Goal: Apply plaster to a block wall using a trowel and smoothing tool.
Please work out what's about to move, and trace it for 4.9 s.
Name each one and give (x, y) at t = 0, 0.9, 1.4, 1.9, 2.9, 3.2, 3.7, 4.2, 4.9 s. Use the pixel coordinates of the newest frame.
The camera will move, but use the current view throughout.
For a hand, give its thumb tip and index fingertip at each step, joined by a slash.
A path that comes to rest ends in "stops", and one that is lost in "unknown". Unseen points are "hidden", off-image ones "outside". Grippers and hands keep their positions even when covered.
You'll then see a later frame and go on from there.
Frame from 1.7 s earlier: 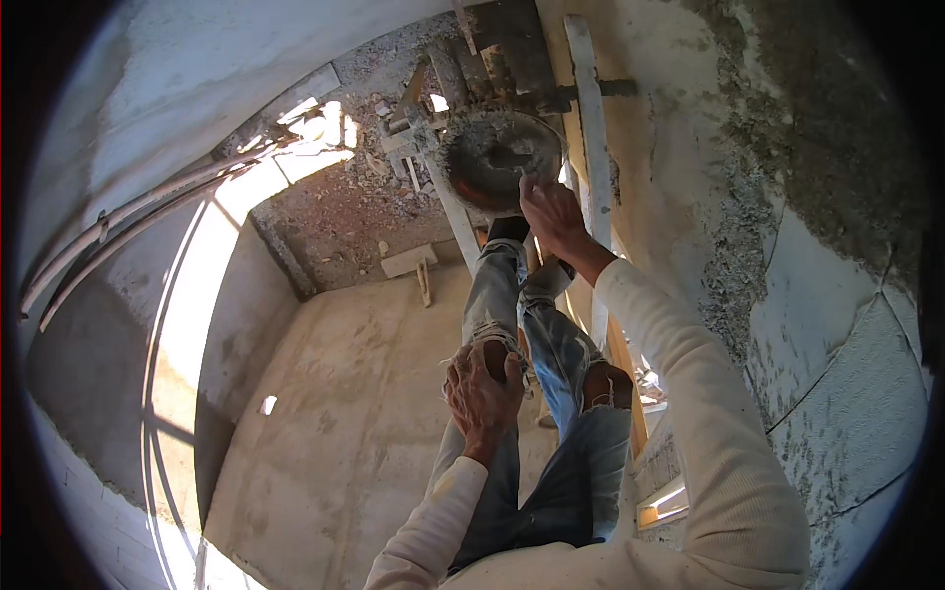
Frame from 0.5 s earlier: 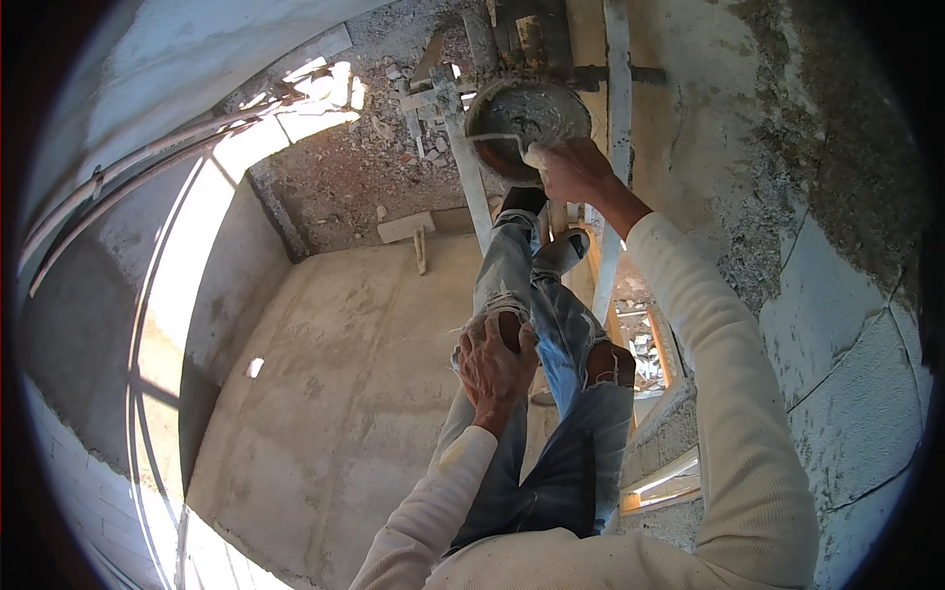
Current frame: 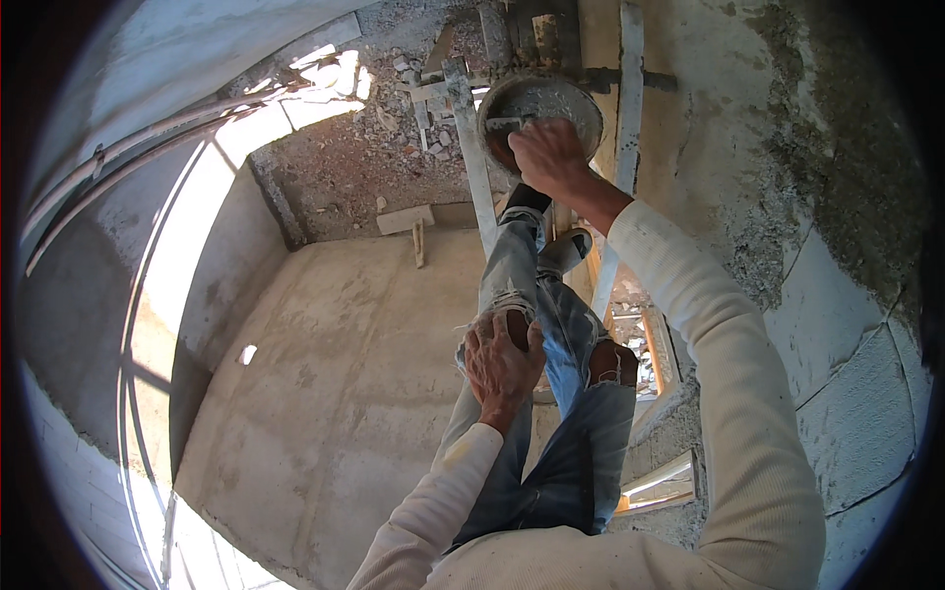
round mortar bucket: (543, 118) (543, 118) (543, 118) (533, 123) (625, 467) (607, 481) (591, 545) (524, 572) (497, 563)
wooden-handled trowel: (502, 127) (634, 91) (583, 138) (674, 313) (722, 392) (690, 388) (616, 458) (717, 459) (572, 462)
left hand: (535, 330)/(502, 316) (537, 327)/(500, 310) (524, 250)/(499, 246) (517, 159)/(510, 157) (536, 412)/(531, 401) (531, 425)/(529, 411) (529, 470)/(523, 460) (470, 489)/(476, 485) (460, 482)/(462, 472)
right hand: (529, 140)/(530, 144) (610, 136)/(615, 138) (564, 211)/(566, 204) (646, 360)/(649, 362) (717, 402)/(735, 388) (696, 434)/(708, 417) (639, 480)/(651, 462) (730, 496)/(747, 474) (584, 489)/(602, 466)

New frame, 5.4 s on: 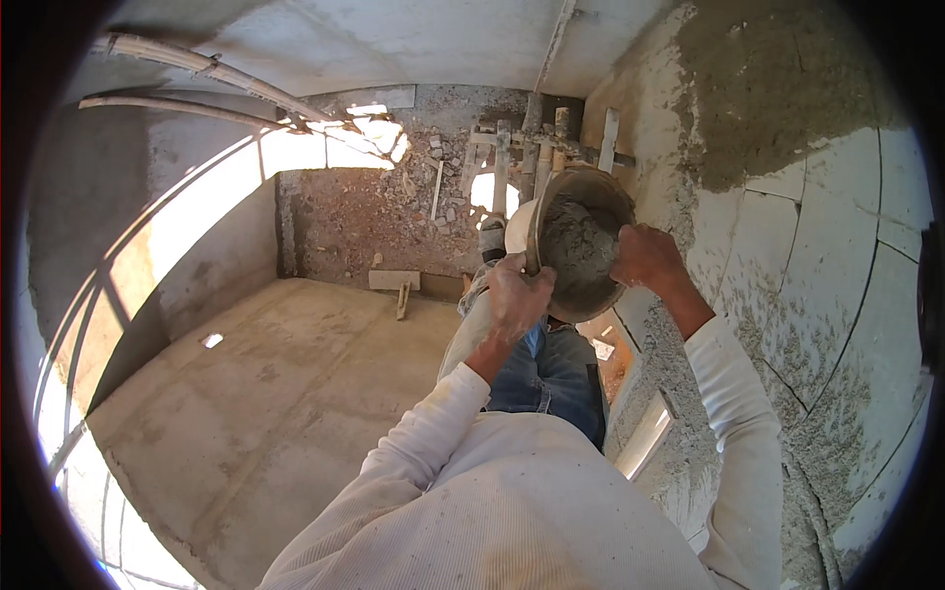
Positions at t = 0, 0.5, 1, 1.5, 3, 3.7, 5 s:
round mortar bucket: (576, 245) (554, 273) (584, 280) (614, 277) (530, 236) (554, 226) (563, 241)
wooden-handled trowel: (598, 251) (566, 297) (609, 257) (585, 289) (670, 253) (564, 231) (559, 263)
left hand: (545, 271)/(541, 268) (529, 304)/(528, 299) (541, 302)/(538, 297) (552, 298)/(544, 293) (479, 268)/(472, 272) (502, 249)/(496, 253) (503, 267)/(497, 266)
right hand: (626, 257)/(633, 242) (585, 323)/(596, 326) (619, 304)/(628, 294) (581, 328)/(591, 329) (680, 302)/(680, 302) (580, 273)/(589, 276) (584, 314)/(586, 314)

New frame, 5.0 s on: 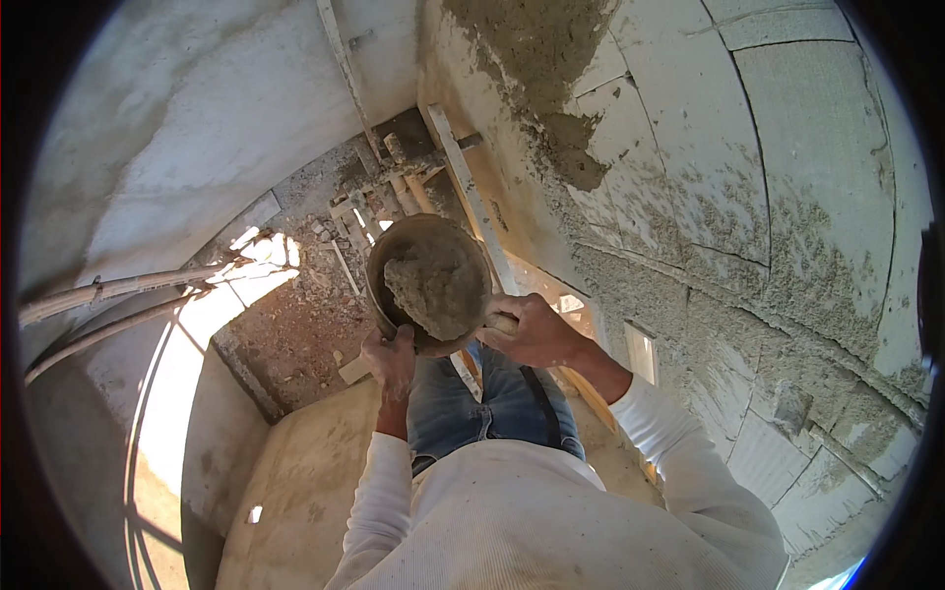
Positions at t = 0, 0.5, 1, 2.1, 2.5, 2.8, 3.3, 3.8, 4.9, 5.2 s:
round mortar bucket: (428, 280) (379, 313) (432, 282) (433, 282) (453, 261) (416, 263) (339, 336) (394, 282) (359, 304) (327, 349)
wooden-handled trowel: (440, 299) (615, 157) (444, 284) (452, 285) (454, 282) (446, 256) (660, 65) (431, 255) (425, 253) hidden
left hand: (405, 327)/(402, 328) (360, 351)/(354, 349) (407, 329)/(400, 335) (397, 319)/(388, 316) (418, 301)/(406, 300) (390, 311)/(386, 310) (329, 379)/(327, 378) (368, 327)/(360, 331) (344, 351)/(341, 348) (321, 384)/(317, 383)
right hand: (489, 329)/(495, 324) (638, 218)/(635, 225) (477, 309)/(486, 299) (493, 293)/(488, 270) (494, 314)/(498, 301) (485, 303)/(496, 287) (669, 85)/(662, 98) (486, 287)/(480, 270) (530, 303)/(535, 288) unknown

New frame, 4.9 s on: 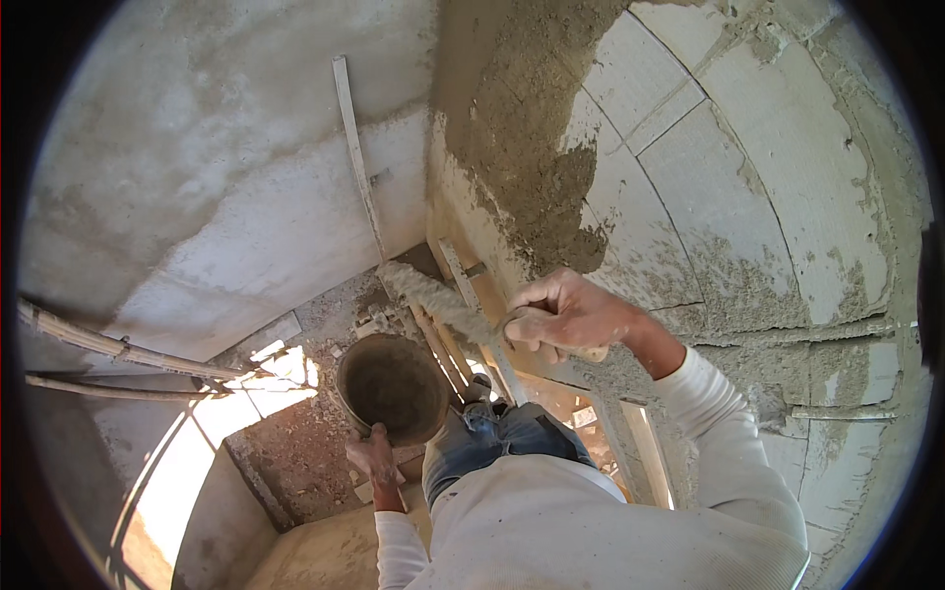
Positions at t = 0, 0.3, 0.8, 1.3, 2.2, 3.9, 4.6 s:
round mortar bucket: (393, 389) (363, 425) (433, 356) (497, 334) (375, 391) (483, 332) (391, 374)
wooden-handled trowel: (455, 311) (654, 24) (445, 348) (485, 359) outside (513, 339) outside
left hand: (379, 426)/(375, 425) (356, 453)/(352, 454) (411, 389)/(402, 391) (460, 362)/(445, 360) (363, 421)/(360, 421) (456, 362)/(446, 369) (381, 401)/(374, 404)
right hand: (516, 333)/(521, 332) (662, 72)/(666, 96) (476, 365)/(472, 355) (509, 385)/(516, 380) (704, 56)/(677, 76) (539, 371)/(548, 371) outside

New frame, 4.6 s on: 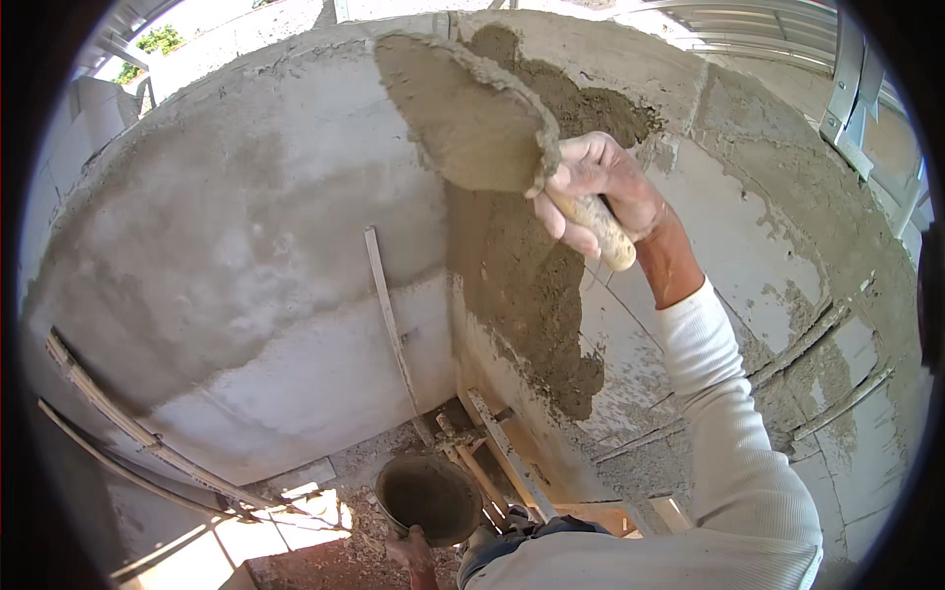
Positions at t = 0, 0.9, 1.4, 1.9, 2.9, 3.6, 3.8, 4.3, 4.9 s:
round mortar bucket: (428, 500) (518, 452) (516, 453) (427, 508) (465, 475) (540, 460) (521, 461) (427, 510) (460, 487)
wooden-handled trowel: (484, 130) (540, 448) (523, 472) (434, 238) (495, 459) (537, 477) (539, 459) (519, 363) (514, 441)
left hand: (419, 522)/(412, 525) (493, 464)/(484, 450) (485, 480)/(476, 481) (411, 541)/(404, 540) (445, 499)/(437, 502) (509, 482)/(496, 482) (489, 485)/(480, 488) (412, 538)/(408, 539) (441, 514)/(434, 515)
right hand: (568, 152)/(559, 177) (557, 460)/(555, 455) (550, 486)/(562, 489) (485, 269)/(503, 269) (524, 482)/(526, 470) (560, 499)/(567, 496) (566, 478)/(576, 478) (571, 353)/(576, 365) (556, 441)/(560, 436)

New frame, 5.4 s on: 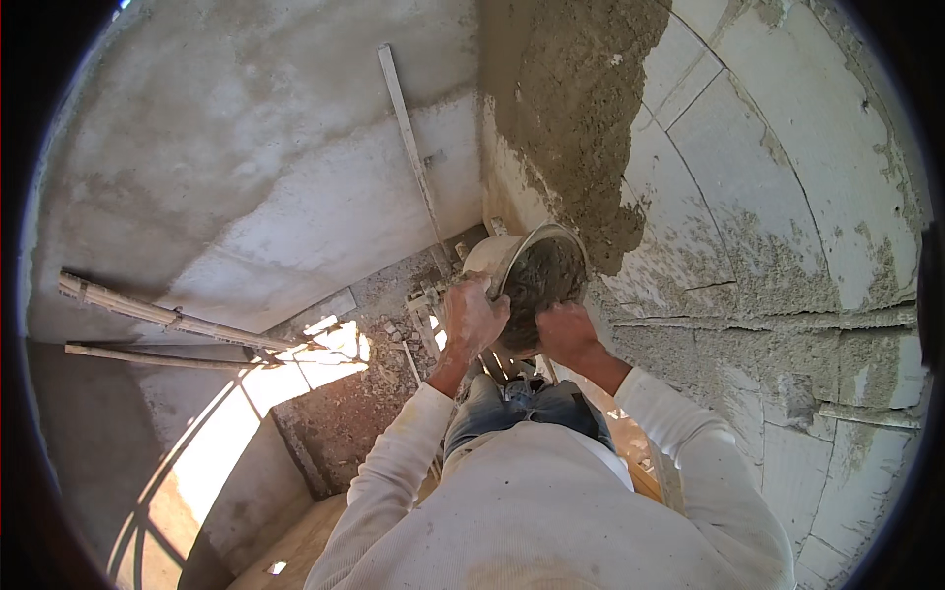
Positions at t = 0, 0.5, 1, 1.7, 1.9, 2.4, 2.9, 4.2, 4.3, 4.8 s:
round mortar bucket: (532, 286) (514, 308) (498, 294) (491, 302) (463, 316) (408, 369) (487, 297) (474, 301) (456, 309) (387, 370)
wooden-handled trowel: (536, 299) (527, 328) (525, 309) (519, 296) (537, 255) (675, 77) (507, 296) (506, 290) (499, 285) (684, 179)
left hand: (499, 300)/(487, 283) (497, 302)/(500, 280) (479, 298)/(493, 273) (448, 311)/(442, 292) (419, 325)/(416, 308) (372, 384)/(371, 375) (451, 298)/(450, 286) (434, 315)/(433, 306) (412, 325)/(409, 317) (358, 382)/(356, 379)
right hand: (546, 323)/(556, 313) (542, 335)/(549, 330) (539, 312)/(552, 313) (546, 329)/(555, 340) (576, 302)/(586, 284) (689, 128)/(692, 146) (531, 320)/(535, 310) (529, 328)/(542, 332) (524, 325)/(538, 322) (680, 202)/(680, 222)

